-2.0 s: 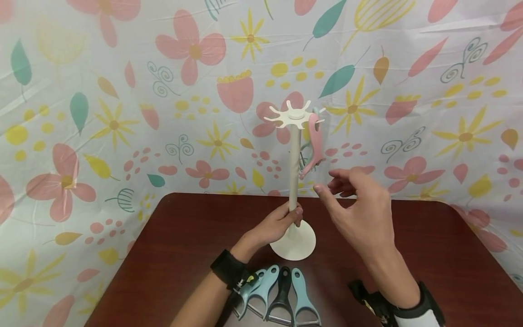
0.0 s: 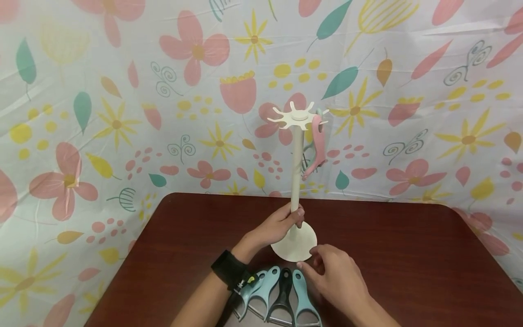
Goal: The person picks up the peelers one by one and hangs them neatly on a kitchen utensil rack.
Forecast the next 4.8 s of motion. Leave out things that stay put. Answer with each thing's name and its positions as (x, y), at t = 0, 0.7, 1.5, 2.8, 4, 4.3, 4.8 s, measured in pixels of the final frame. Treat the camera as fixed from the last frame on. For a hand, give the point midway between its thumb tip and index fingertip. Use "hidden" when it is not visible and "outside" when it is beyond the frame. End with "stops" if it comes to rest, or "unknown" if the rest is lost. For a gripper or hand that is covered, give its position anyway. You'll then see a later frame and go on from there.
light blue peeler: (303, 298) (303, 298) (301, 295) (304, 292) (304, 282) (305, 282) (306, 274)
right hand: (313, 262) (305, 288) (306, 293) (314, 294) (311, 284) (310, 282) (312, 273)

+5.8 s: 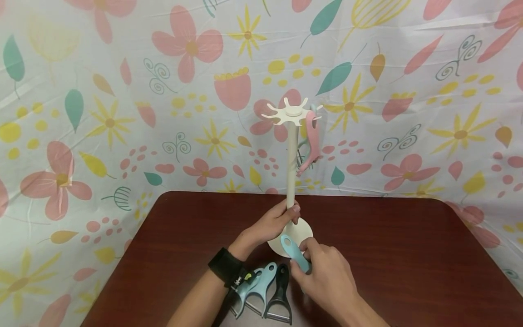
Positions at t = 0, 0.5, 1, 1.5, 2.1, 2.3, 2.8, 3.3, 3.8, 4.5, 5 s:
light blue peeler: (300, 258) (296, 246) (297, 228) (304, 205) (312, 180) (315, 174) (317, 161) (312, 153) (308, 149) (304, 149) (303, 149)
right hand: (304, 256) (301, 246) (302, 227) (310, 205) (321, 183) (324, 177) (326, 163) (321, 156) (316, 151) stops

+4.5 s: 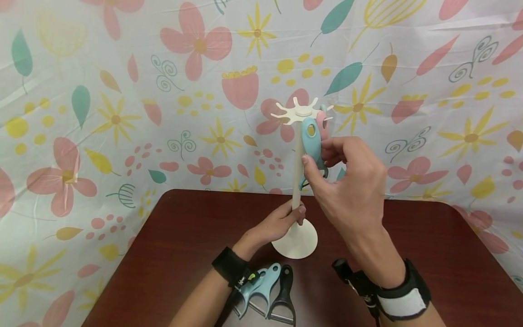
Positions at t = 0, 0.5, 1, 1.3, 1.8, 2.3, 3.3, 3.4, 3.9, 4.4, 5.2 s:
right hand: (323, 152) (323, 152) (325, 156) (325, 160) (330, 173) (331, 185) (299, 186) (294, 186) (290, 187) unknown

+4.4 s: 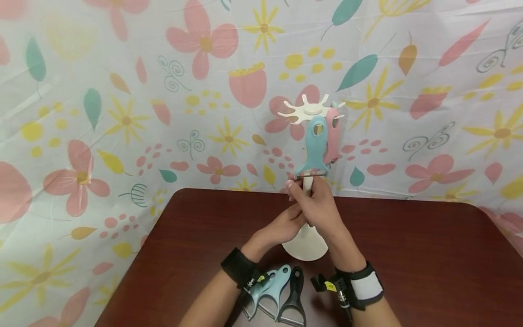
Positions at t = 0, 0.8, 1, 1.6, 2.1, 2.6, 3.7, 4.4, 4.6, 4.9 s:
black peeler: (295, 295) (295, 295) (295, 295) (295, 295) (295, 295) (295, 295) (302, 289) (306, 292) stops
left hand: (322, 214) (323, 215) (321, 214) (308, 213) (290, 240) (299, 282) (311, 291) (310, 301) (312, 305) (313, 300)

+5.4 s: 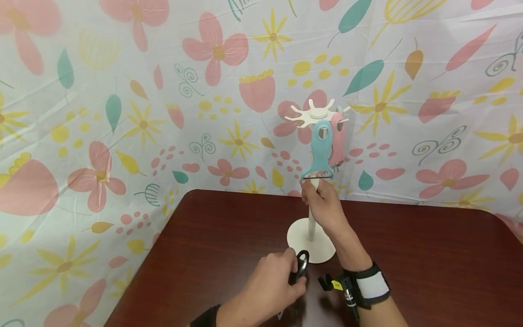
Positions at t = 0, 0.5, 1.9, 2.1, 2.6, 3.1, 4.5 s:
black peeler: (297, 272) (291, 254) (292, 184) (293, 174) (300, 156) (305, 153) (300, 155)
left hand: (307, 276) (301, 256) (301, 191) (303, 180) (308, 162) (315, 158) (300, 177)

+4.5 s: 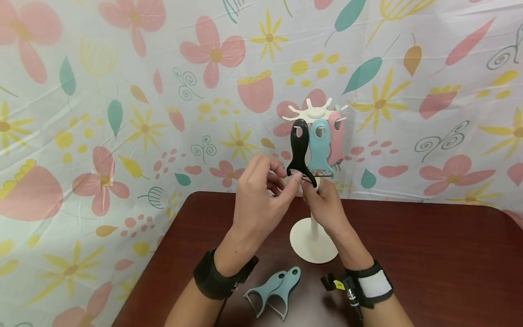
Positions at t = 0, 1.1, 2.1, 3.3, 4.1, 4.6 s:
light blue peeler: (284, 290) (284, 290) (290, 281) (293, 283) (286, 268) (278, 249)
left hand: (298, 177) (295, 232) (299, 278) (302, 283) (299, 266) (291, 245)

